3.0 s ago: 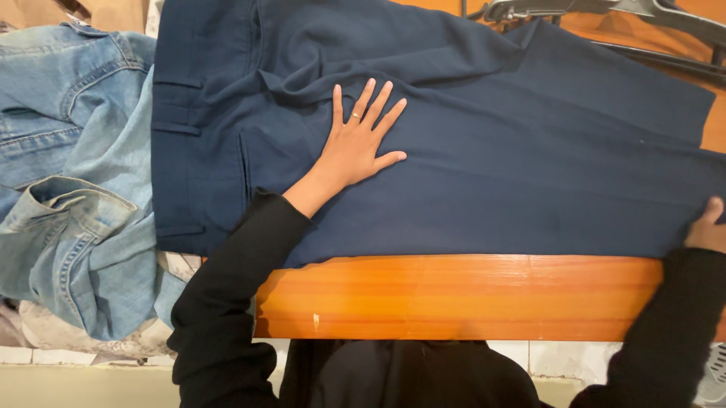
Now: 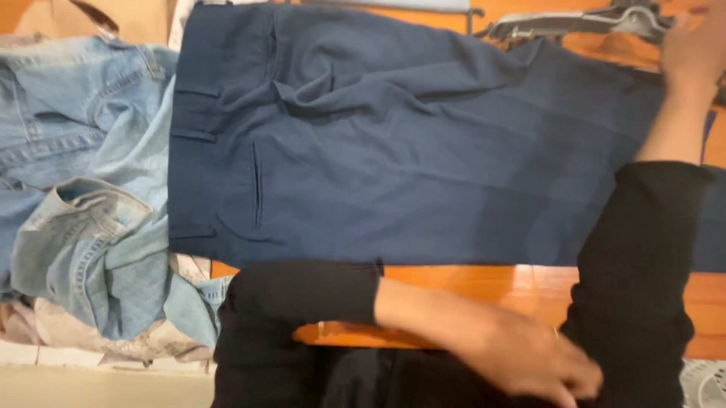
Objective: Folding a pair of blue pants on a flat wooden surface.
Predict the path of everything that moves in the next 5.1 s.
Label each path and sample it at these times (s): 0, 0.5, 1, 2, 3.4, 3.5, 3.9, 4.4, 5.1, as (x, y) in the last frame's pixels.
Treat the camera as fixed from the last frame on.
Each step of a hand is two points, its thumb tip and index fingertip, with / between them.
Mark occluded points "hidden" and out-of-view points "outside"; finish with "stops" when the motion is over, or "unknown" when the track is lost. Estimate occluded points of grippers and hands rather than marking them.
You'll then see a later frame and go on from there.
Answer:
right hand: (664, 16)/(671, 16) (360, 231)/(362, 215) (354, 353)/(346, 359) (504, 405)/(440, 395) (460, 184)/(449, 150) (458, 185)/(449, 151) (496, 166)/(495, 130) (448, 210)/(434, 177) (439, 221)/(434, 175)

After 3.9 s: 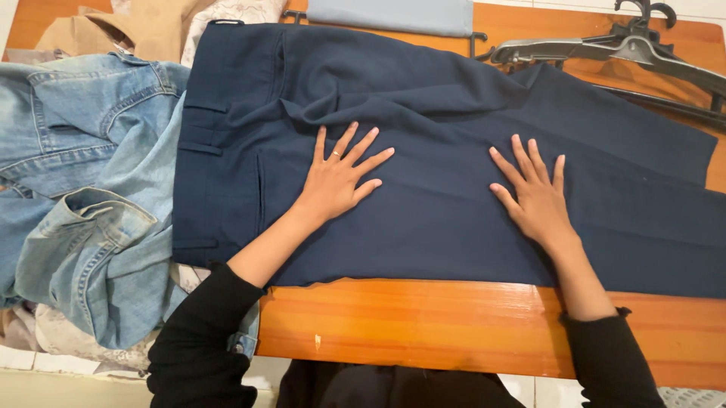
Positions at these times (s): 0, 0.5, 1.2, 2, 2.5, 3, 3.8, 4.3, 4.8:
left hand: (378, 183)/(390, 153) (381, 191)/(395, 161) (403, 226)/(424, 191) (398, 219)/(416, 173) (406, 227)/(425, 197) (409, 224)/(429, 195) (411, 224)/(422, 181) (411, 223)/(422, 180) (404, 197)/(397, 149)
right hand: (492, 186)/(491, 151) (445, 228)/(431, 196) (436, 239)/(431, 194) (528, 188)/(560, 145) (517, 198)/(514, 165) unknown

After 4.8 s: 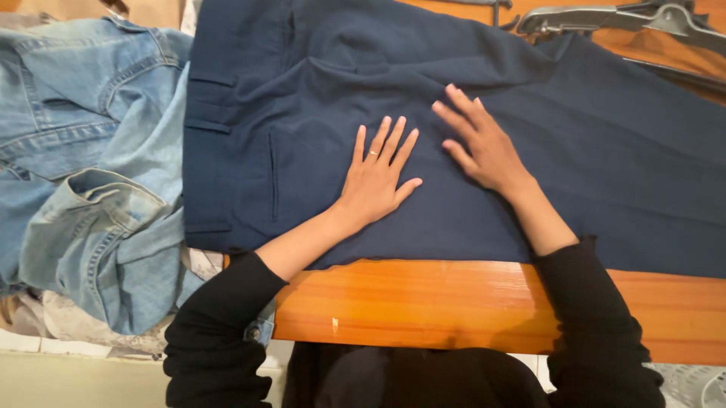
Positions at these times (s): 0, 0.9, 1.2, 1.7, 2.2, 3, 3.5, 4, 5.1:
right hand: (444, 144)/(437, 106) (447, 143)/(437, 109) (468, 121)/(477, 84) (435, 157)/(425, 117) (461, 131)/(466, 89) (487, 116)/(492, 80) (464, 140)/(447, 111) (582, 106)/(586, 75) (424, 100)/(427, 57)

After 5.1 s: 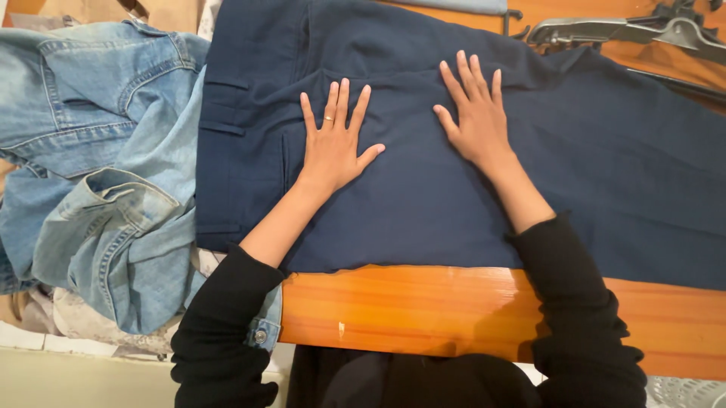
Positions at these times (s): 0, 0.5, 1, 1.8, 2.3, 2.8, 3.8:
left hand: (383, 147)/(368, 90) (382, 148)/(382, 103) (308, 94)/(291, 47) (414, 181)/(421, 129) (299, 82)/(286, 42) (223, 93)/(237, 98) (236, 130)/(244, 142)
right hand: (435, 108)/(439, 65) (413, 134)/(390, 114) (437, 111)/(424, 80) (443, 109)/(429, 80) stops

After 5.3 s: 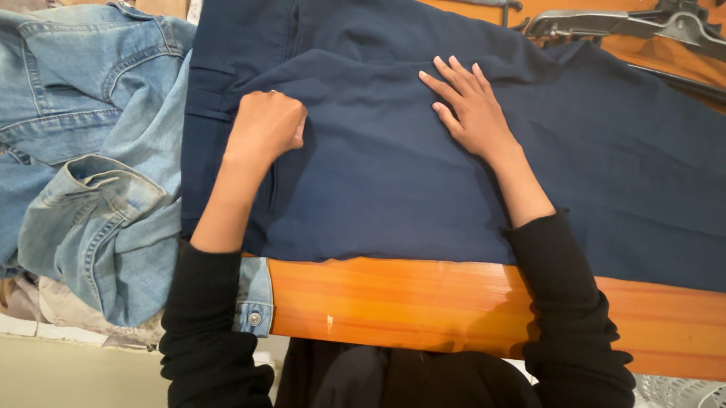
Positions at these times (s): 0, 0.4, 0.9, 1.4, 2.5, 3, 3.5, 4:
left hand: (287, 123)/(289, 129) (277, 86)/(272, 94) outside/(27, 74) (311, 112)/(349, 81) (392, 185)/(377, 129) (424, 257)/(432, 189) (366, 155)/(366, 103) (271, 74)/(259, 40)
right hand: (437, 104)/(421, 75) (438, 104)/(422, 75) (436, 103)/(421, 75) (378, 179)/(381, 124) (532, 171)/(547, 133) (426, 234)/(429, 184) (488, 184)/(484, 150) (582, 168)/(605, 138)

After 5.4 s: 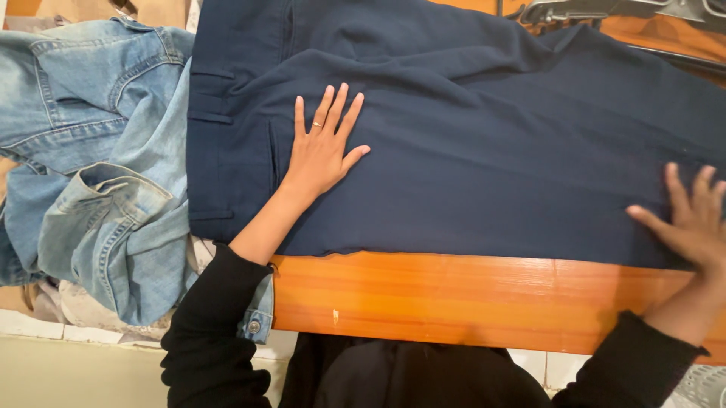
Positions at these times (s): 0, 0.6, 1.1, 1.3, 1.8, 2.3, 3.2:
left hand: (369, 147)/(361, 97) (385, 167)/(382, 191) (391, 169)/(411, 139) (395, 171)/(408, 136) (387, 159)/(372, 112) (389, 184)/(402, 147) (241, 227)/(249, 192)
right hand: (632, 211)/(670, 165) (543, 187)/(551, 147) (504, 198)/(494, 166) (557, 179)/(564, 144) (608, 178)/(634, 139) (500, 197)/(506, 156) (634, 279)/(646, 231)

